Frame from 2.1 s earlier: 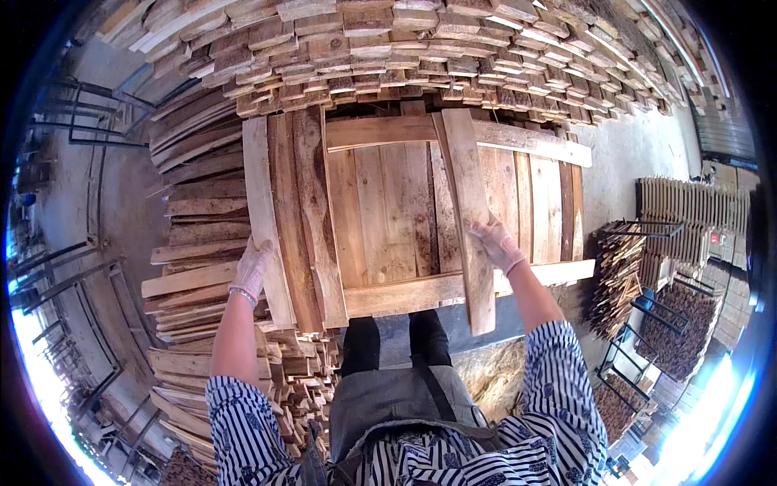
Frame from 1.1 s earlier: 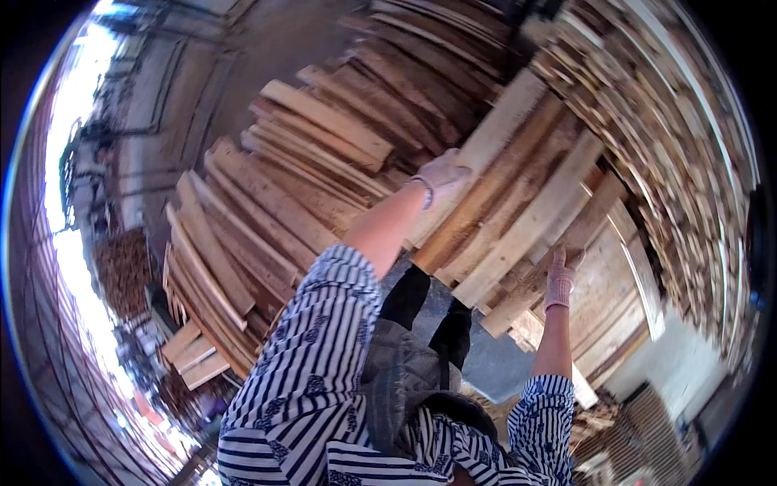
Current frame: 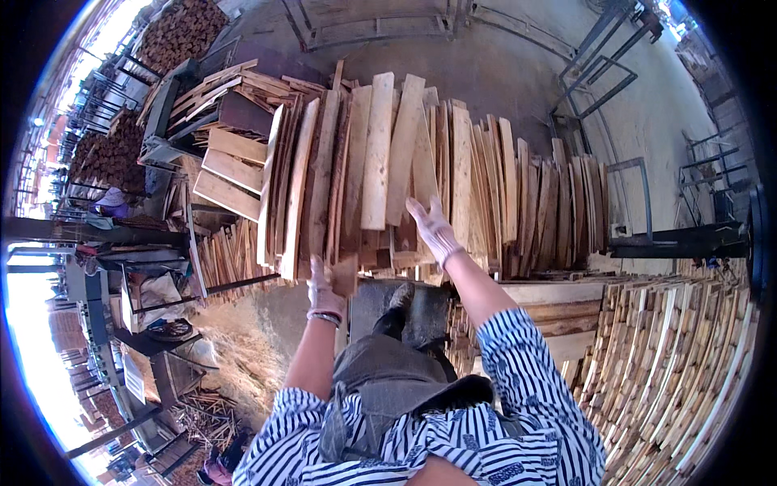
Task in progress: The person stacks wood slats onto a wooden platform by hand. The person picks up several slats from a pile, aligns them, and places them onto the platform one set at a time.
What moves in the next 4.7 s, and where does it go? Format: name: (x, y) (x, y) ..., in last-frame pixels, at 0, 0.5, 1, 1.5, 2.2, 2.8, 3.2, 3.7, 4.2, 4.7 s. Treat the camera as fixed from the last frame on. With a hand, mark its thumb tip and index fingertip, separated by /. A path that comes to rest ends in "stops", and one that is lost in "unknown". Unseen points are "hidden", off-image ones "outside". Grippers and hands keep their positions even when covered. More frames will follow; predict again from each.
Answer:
bundle of wooden slats: (369, 170) (402, 169) (406, 157) (422, 208) (420, 238) (457, 227) (507, 252) (575, 272) (564, 303) (510, 380)
left hand: (317, 257)/(327, 260) (385, 257)/(384, 253) (381, 239)/(379, 237) (398, 295)/(411, 294) (397, 271)/(405, 272) (418, 277)/(413, 254) (483, 355)/(493, 342) (547, 373)/(558, 344) (552, 339)/(560, 321) (531, 401)/(532, 397)
right hand: (410, 205)/(434, 201) (405, 182)/(421, 181) (415, 184)/(421, 183) (446, 251)/(445, 248) (447, 273)/(448, 266) (483, 305)/(493, 281) (516, 390)/(557, 351) (560, 392)/(602, 386) (564, 362)/(583, 372) (535, 426)/(539, 431)

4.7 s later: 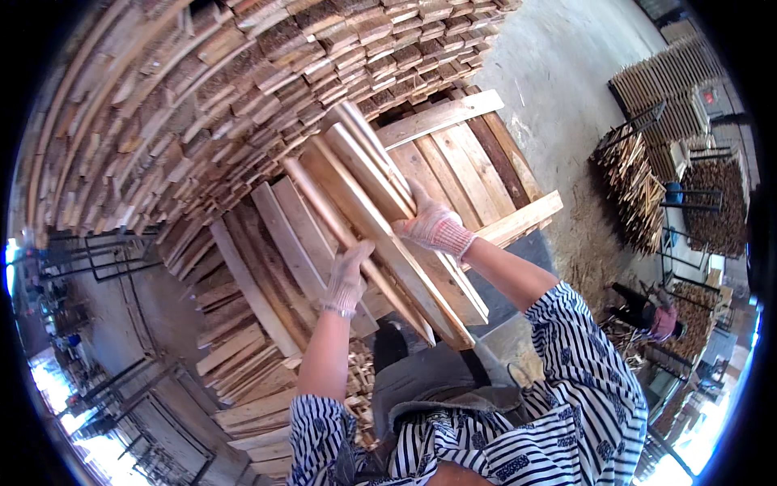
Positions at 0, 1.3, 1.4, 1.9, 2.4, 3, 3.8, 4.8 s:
bundle of wooden slats: (382, 231) (364, 201) (342, 216) (317, 228) (335, 217) (321, 213) (341, 199) (366, 225)
left hand: (368, 249)/(368, 237) (311, 263)/(275, 260) (310, 272)/(273, 268) (318, 274)/(279, 267) (318, 271)/(279, 263) (320, 275)/(282, 267) (316, 276)/(278, 268) (318, 266)/(284, 262)
right hand: (394, 227)/(409, 181) (388, 229)/(396, 194) (354, 241)/(369, 210) (337, 258)/(344, 214) (389, 243)/(406, 201) (350, 240)/(376, 205) (374, 231)/(405, 198) (401, 193)/(415, 177)

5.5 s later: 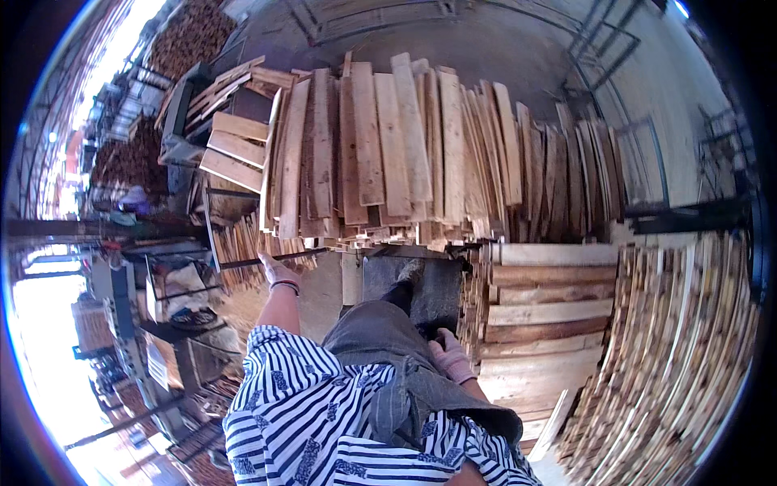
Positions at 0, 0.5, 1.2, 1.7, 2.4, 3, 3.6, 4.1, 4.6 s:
bundle of wooden slats: (306, 156) (320, 150) (363, 142) (329, 151) (361, 147) (381, 188) (489, 165) (606, 314) (579, 331)
left hand: (265, 250)/(282, 249) (285, 214)/(293, 220) (285, 230)/(286, 232) (287, 202)/(290, 211) (345, 162)/(324, 170) (352, 203)/(369, 205) (413, 209)/(440, 206) (541, 369)/(576, 335) (559, 376)/(576, 357)
right hand: (434, 340)/(443, 328) (317, 167)/(352, 162) (358, 159)/(392, 152) (313, 159)/(354, 154) (373, 167)/(391, 155) (392, 233)/(418, 229) (445, 295)/(498, 246) (550, 375)/(598, 351) (552, 370)/(576, 362)

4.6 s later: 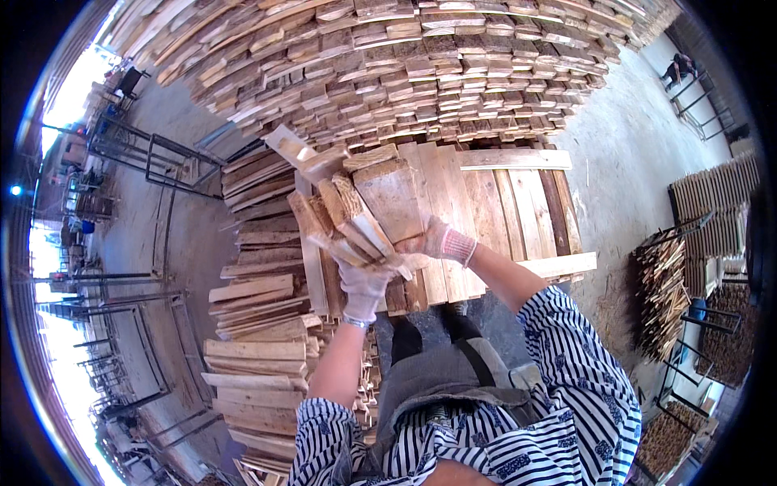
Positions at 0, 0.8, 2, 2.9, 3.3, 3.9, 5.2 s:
bundle of wooden slats: (362, 219) (371, 256) (370, 260) (416, 243) (473, 219) (516, 225) (493, 213)
left hand: (387, 256)/(373, 230) (385, 252)/(371, 248) (388, 252)/(358, 248) (428, 249)/(427, 242) (453, 251)/(423, 230) (441, 298)/(426, 252) (444, 292)/(434, 262)
right hand: (399, 251)/(394, 211) (436, 232)/(458, 207) (470, 235)/(489, 202) (449, 275)/(432, 257) (469, 254)/(488, 220) (515, 242)/(529, 220) (414, 220)/(431, 179)

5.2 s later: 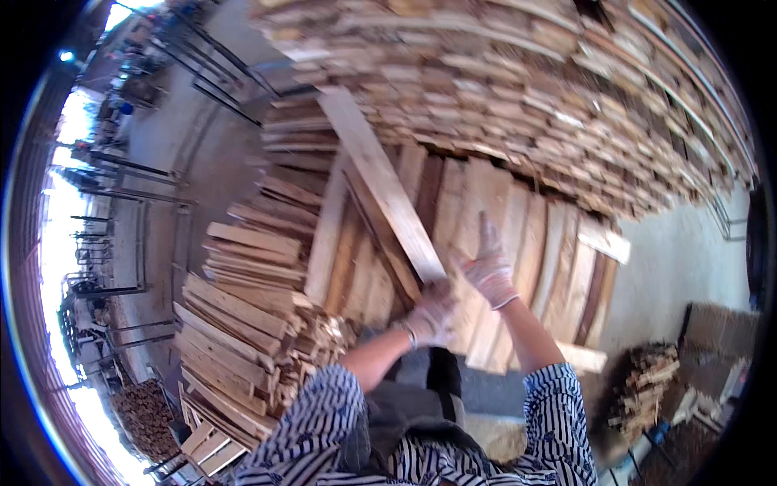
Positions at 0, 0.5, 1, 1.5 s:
pair of light and dark wooden slats: (382, 194) (395, 221) (427, 242) (603, 310)
left hand: (453, 332)/(456, 296) (379, 350)/(375, 334) (381, 338)/(378, 326) (445, 336)/(432, 296)
right hand: (459, 250)/(495, 215) (394, 262)/(426, 225) (426, 281)/(450, 247) (585, 335)/(598, 316)

